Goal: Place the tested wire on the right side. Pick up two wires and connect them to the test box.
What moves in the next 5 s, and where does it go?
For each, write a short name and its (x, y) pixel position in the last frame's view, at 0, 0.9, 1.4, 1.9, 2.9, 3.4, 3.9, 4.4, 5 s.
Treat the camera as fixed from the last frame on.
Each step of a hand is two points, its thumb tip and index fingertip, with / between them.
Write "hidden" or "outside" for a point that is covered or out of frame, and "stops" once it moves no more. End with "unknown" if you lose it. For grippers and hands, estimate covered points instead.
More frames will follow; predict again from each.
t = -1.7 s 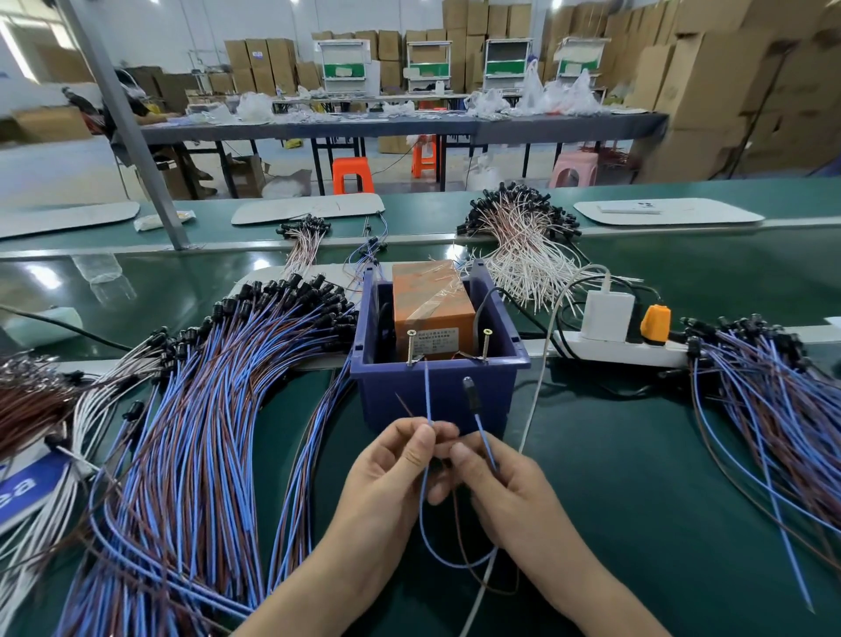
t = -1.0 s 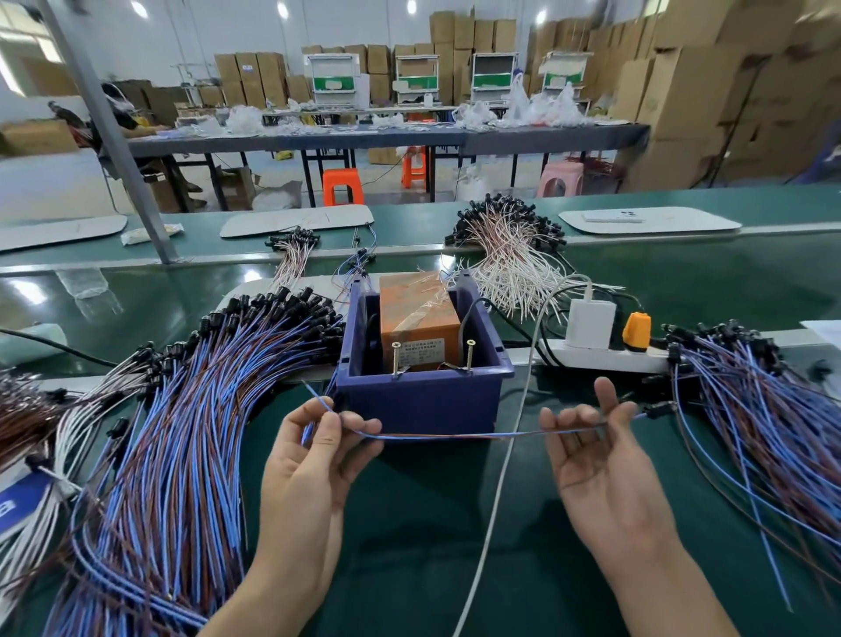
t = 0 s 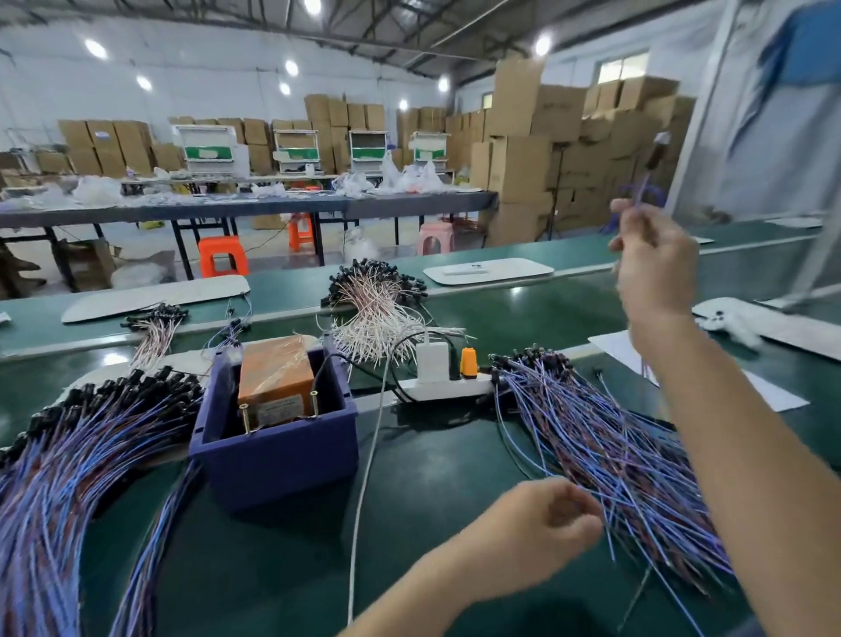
blue and brown wire with black indicator lamp: hidden hidden hidden hidden (352, 436) (342, 523) (299, 606) (310, 595) (330, 556)
left hand: (596, 517)/(600, 519) (226, 384)/(252, 396) (63, 428)/(69, 429) (51, 424)/(47, 434) (256, 474)/(269, 463) (163, 479)/(191, 467) (259, 442)/(282, 433) (294, 497)/(300, 496) (241, 501)/(250, 507)
right hand: (633, 208)/(608, 205) (410, 418)/(400, 398) (311, 493)/(296, 491) (315, 488)/(302, 483) (402, 415)/(360, 422) (430, 421)/(400, 423) (277, 496)/(263, 508) (291, 502)/(284, 507) (361, 457)/(343, 468)

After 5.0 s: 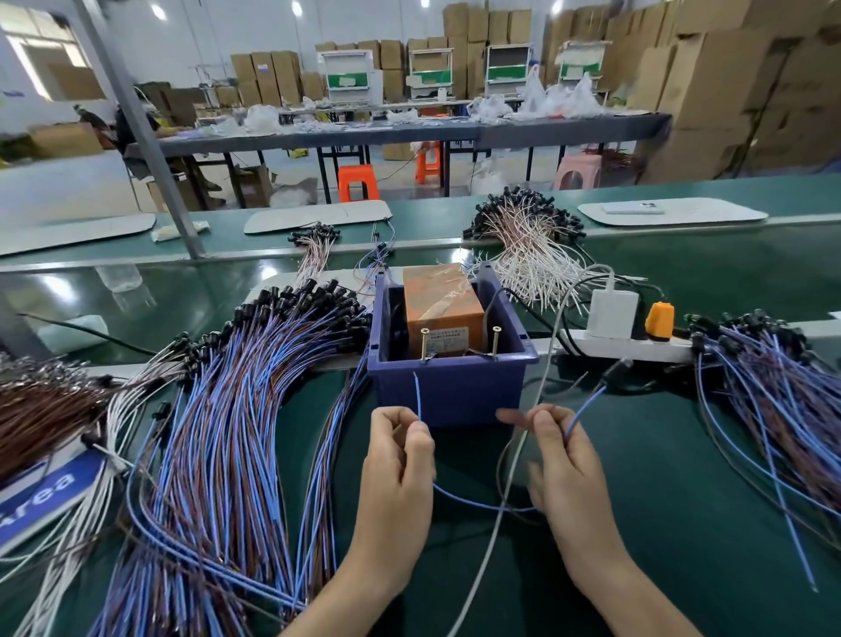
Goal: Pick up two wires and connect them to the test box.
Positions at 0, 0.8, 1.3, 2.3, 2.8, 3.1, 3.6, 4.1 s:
blue and brown wire with black indicator lamp: (507, 508) (507, 500) (504, 496) (502, 495) (502, 496) (503, 495) (503, 495) (493, 526)
left hand: (422, 429)/(429, 437) (414, 411)/(426, 420) (414, 407)/(421, 412) (414, 407)/(419, 413) (415, 405)/(420, 411) (415, 405)/(420, 411) (414, 405)/(419, 410) (440, 418)/(448, 418)
right hand: (538, 410)/(519, 417) (523, 409)/(509, 395) (523, 405)/(508, 390) (522, 405)/(507, 390) (521, 405)/(506, 389) (523, 405)/(506, 388) (521, 405)/(504, 389) (490, 423)/(471, 416)

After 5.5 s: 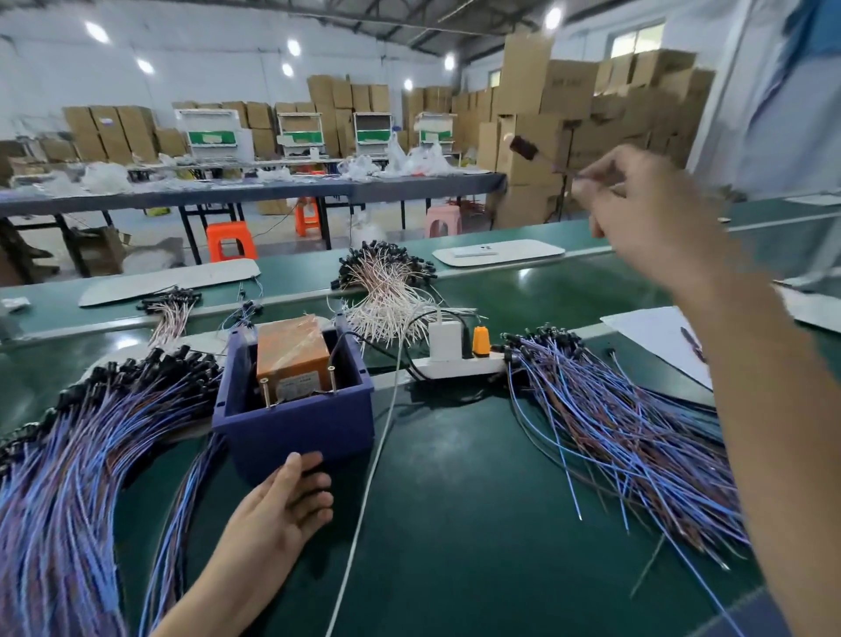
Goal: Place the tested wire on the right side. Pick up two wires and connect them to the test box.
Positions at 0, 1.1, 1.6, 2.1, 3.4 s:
left hand: (297, 456)/(327, 455) (283, 455)/(323, 462) (281, 456)/(318, 460) (276, 456)/(274, 507) (214, 423)/(211, 425)
right hand: (575, 176)/(577, 183) (652, 221)/(652, 233) (538, 353)/(541, 340) (297, 461)/(286, 458) (301, 458)/(291, 466)

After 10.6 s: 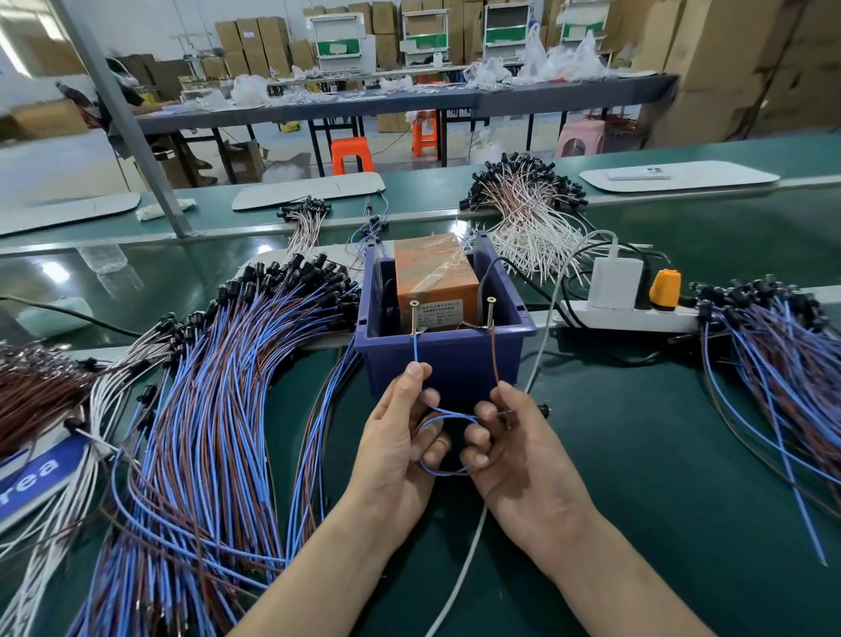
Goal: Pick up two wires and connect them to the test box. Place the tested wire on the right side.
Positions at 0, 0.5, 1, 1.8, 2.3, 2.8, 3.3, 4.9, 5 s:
blue and brown wire with black indicator lamp: (445, 470) (455, 480) (442, 425) outside (365, 132) (369, 221) (369, 221) hidden hidden
right hand: (490, 385)/(487, 397) (503, 387)/(490, 397) (547, 287)/(488, 311) outside (359, 109)/(377, 146) (429, 111)/(431, 113) (505, 290)/(496, 265) (395, 331)/(384, 271) (520, 283)/(477, 242)

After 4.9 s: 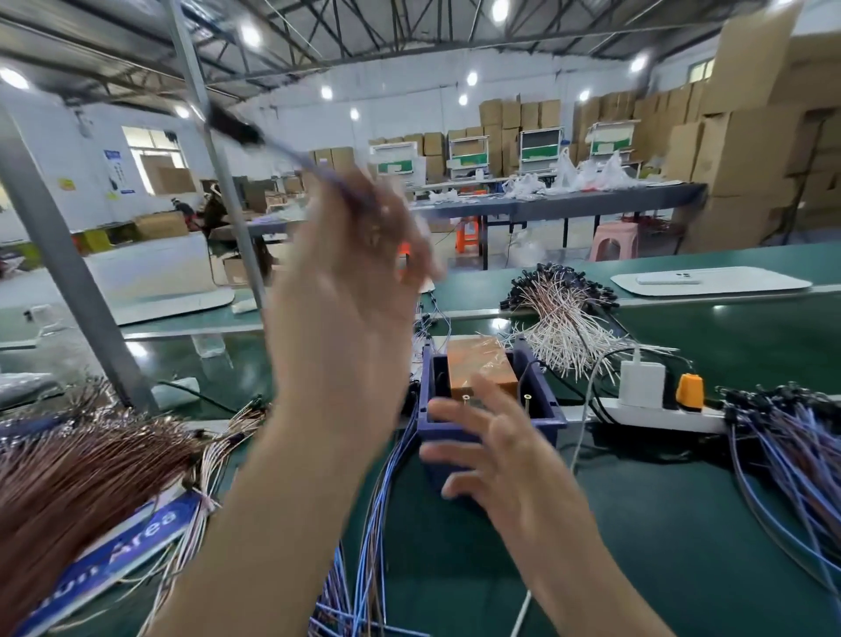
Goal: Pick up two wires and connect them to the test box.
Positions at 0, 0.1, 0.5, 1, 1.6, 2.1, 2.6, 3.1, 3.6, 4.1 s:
blue and brown wire with black indicator lamp: hidden (473, 365) (514, 546) (512, 580) (513, 562) (529, 592) (523, 583) (522, 589) (522, 595) (522, 597)
right hand: (464, 420)/(452, 378) (540, 393)/(514, 360) (602, 459)/(575, 435) (505, 484)/(500, 485) (535, 466)/(504, 463) (564, 456)/(528, 451) (545, 456)/(513, 474) (546, 468)/(520, 492) stops

